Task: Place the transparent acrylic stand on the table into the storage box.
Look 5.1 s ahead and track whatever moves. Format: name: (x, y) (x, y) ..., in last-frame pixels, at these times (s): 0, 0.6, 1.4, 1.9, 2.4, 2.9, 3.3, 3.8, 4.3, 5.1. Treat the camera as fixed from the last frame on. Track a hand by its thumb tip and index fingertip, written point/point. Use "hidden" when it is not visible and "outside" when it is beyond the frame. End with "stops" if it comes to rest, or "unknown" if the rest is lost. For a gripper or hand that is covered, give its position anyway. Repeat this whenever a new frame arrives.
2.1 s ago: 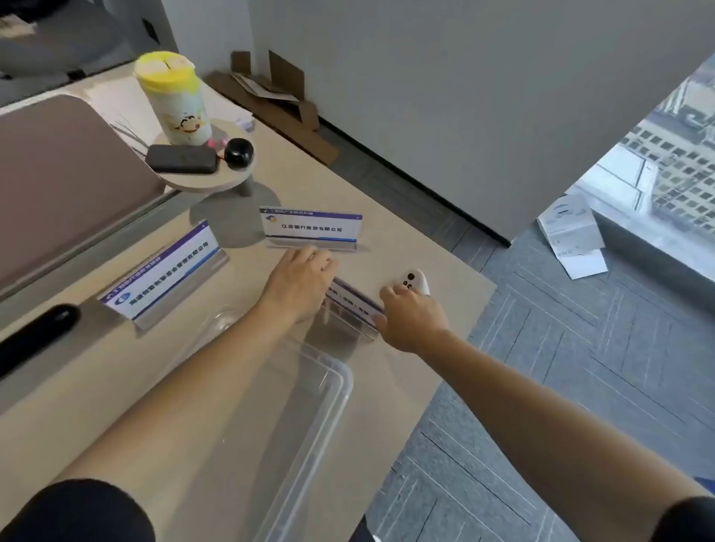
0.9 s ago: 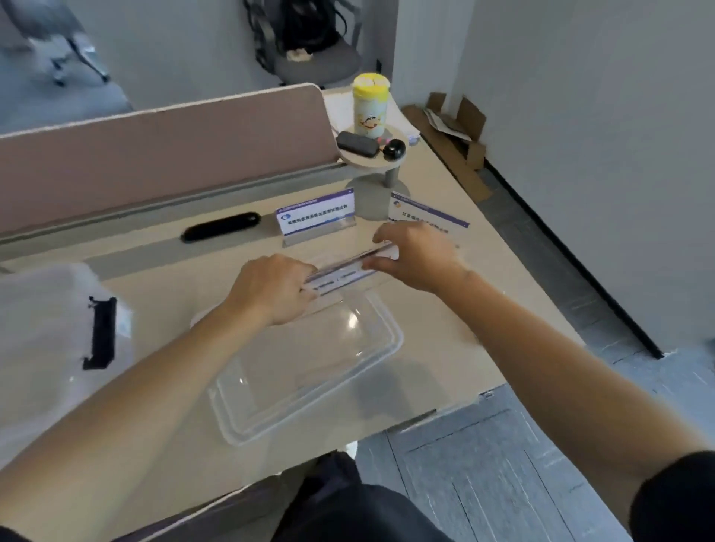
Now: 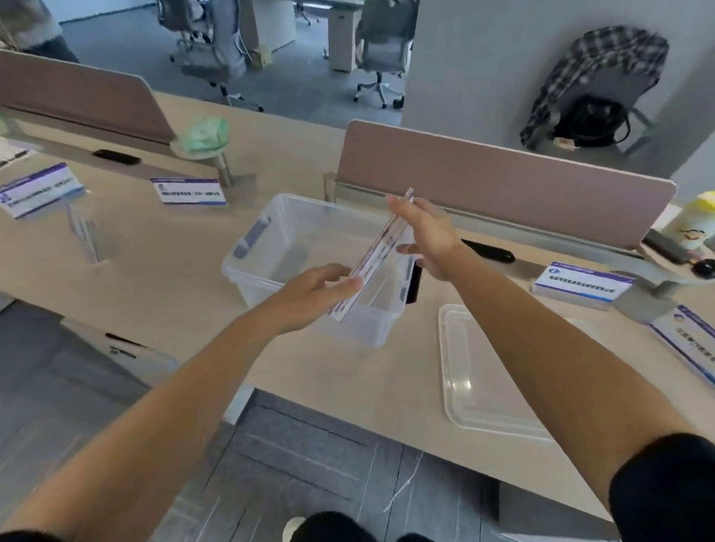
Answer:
acrylic name card stand: (372, 257) (322, 212) (312, 268) (305, 275) (290, 265) (278, 263) (277, 264) (280, 258) stops
left hand: (364, 275)/(365, 278) (315, 242)/(308, 217) (264, 236)/(268, 225) (254, 234)/(265, 218) (254, 235)/(264, 218) (254, 235)/(265, 218) (254, 234)/(266, 218) (307, 223)/(317, 225) (480, 311)/(478, 318) outside
right hand: (386, 200)/(393, 202) (322, 188)/(345, 173) (316, 242)/(314, 235) (292, 261)/(316, 234) (271, 260)/(291, 230) (262, 259)/(280, 229) (260, 259)/(279, 227) (356, 237)/(357, 241) (602, 389)/(606, 393) outside

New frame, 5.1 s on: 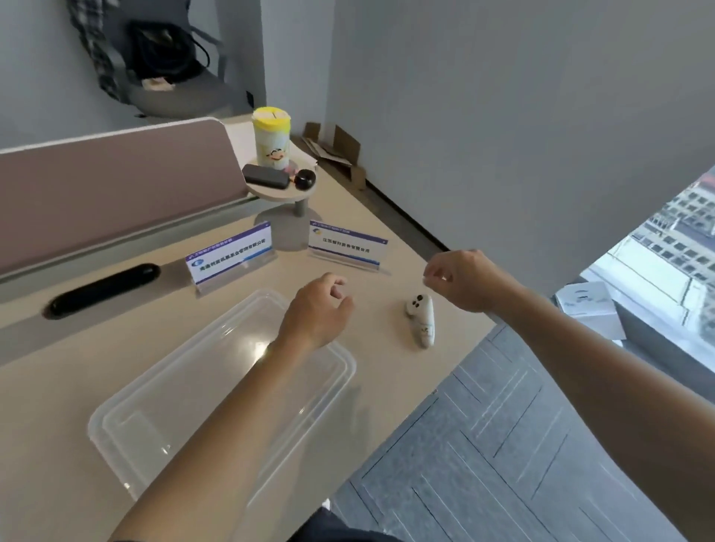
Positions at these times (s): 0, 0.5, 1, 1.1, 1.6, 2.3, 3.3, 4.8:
acrylic name card stand: (347, 246) (347, 246) (346, 243) (345, 246) (340, 251) (332, 239) outside outside
left hand: (349, 293)/(345, 279) (384, 251)/(343, 237) (391, 235)/(344, 240) (380, 241)/(344, 239) (371, 258)/(342, 242) (389, 251)/(348, 237) outside outside
right hand: (424, 277)/(425, 279) (375, 217)/(374, 220) (317, 227)/(299, 220) (313, 229)/(301, 233) (315, 222)/(303, 229) (305, 195)/(302, 199) outside outside

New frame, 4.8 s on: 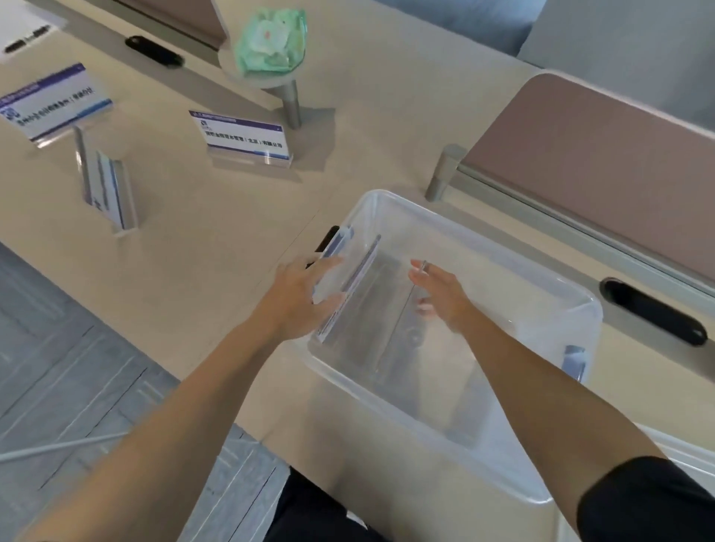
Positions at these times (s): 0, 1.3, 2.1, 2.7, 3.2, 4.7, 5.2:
acrylic name card stand: (400, 318) (373, 303) (377, 298) stops
left hand: (341, 295)/(343, 259) (335, 287)/(341, 247) (340, 296)/(343, 266) outside outside outside outside
right hand: (406, 271)/(407, 263) (345, 326)/(383, 280) (387, 309)/(396, 294) outside outside outside outside

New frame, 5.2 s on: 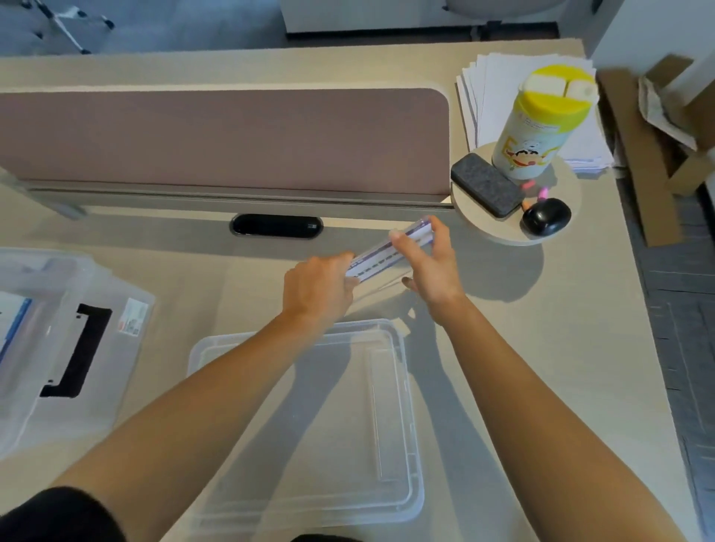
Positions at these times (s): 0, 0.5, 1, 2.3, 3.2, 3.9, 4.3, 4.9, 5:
acrylic name card stand: (388, 255) (341, 332) (63, 386) outside (24, 345) (31, 345) outside outside outside
left hand: (356, 272)/(348, 263) (287, 443)/(292, 332) outside outside outside outside outside stops
right hand: (387, 231)/(416, 215) (320, 305)/(320, 255) outside outside outside/(19, 293) outside/(29, 292) outside outside outside

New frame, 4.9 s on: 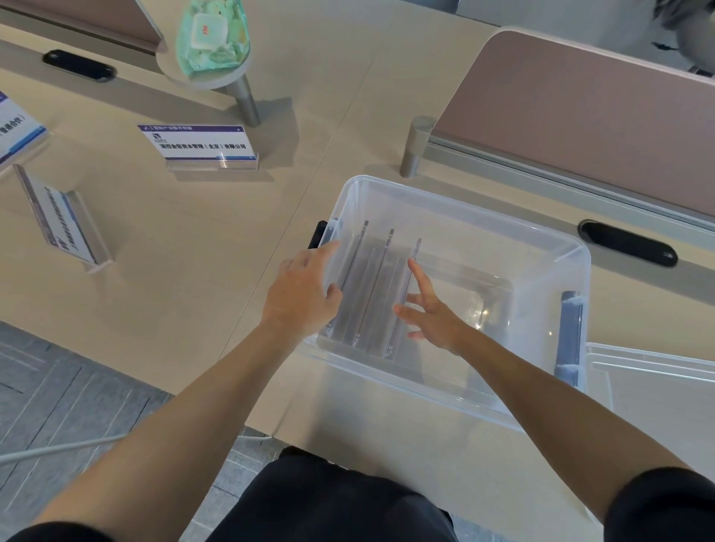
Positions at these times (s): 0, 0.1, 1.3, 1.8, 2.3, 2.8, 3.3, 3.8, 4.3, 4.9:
acrylic name card stand: (200, 146) (200, 146) (200, 146) (200, 146) (200, 146) (200, 146) (201, 147) (221, 150) (229, 137) (267, 184)
left hand: (331, 283)/(334, 239) (330, 282)/(333, 239) (396, 362)/(407, 286) (410, 336)/(405, 275) (147, 294)/(160, 297) (62, 161)/(73, 170) (152, 146)/(139, 126) (173, 143)/(180, 145) (178, 145)/(178, 149) (198, 264)/(215, 239)
right hand: (389, 304)/(406, 257) (387, 303)/(404, 257) (409, 248)/(410, 241) (413, 234)/(415, 229) (232, 261)/(246, 268) (185, 119)/(197, 151) (208, 126)/(228, 122) (233, 128)/(233, 130) (218, 99)/(234, 81) (209, 168)/(288, 107)

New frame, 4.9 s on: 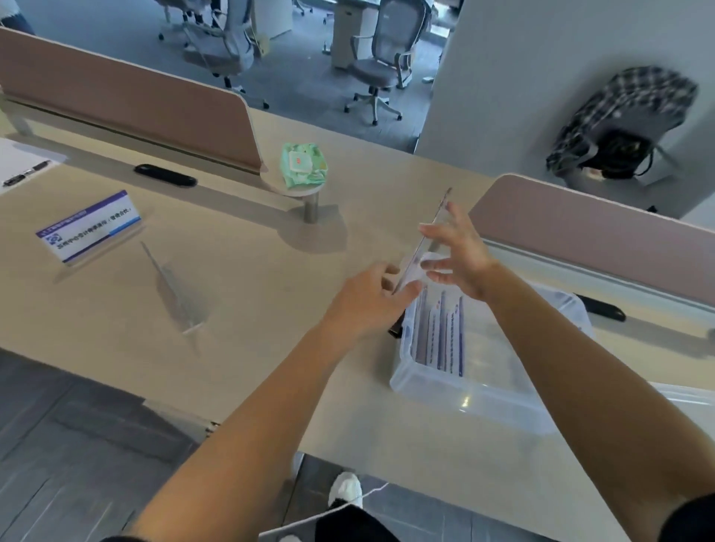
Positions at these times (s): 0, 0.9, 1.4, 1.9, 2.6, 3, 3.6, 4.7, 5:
acrylic name card stand: (421, 244) (536, 283) (531, 329) (488, 362) (483, 356) (469, 349) (478, 342) stops
left hand: (418, 279)/(400, 272) (563, 350)/(515, 277) (446, 312)/(436, 305) (437, 307)/(413, 276) (430, 302)/(419, 270) (429, 303)/(418, 271) (426, 303)/(416, 272) stops
right hand: (415, 230)/(437, 203) (566, 255)/(585, 213) (557, 296)/(551, 276) (498, 326)/(493, 302) (496, 332)/(488, 338) (477, 331)/(471, 332) (485, 392)/(474, 323) (480, 390)/(472, 328) (481, 391)/(473, 329)

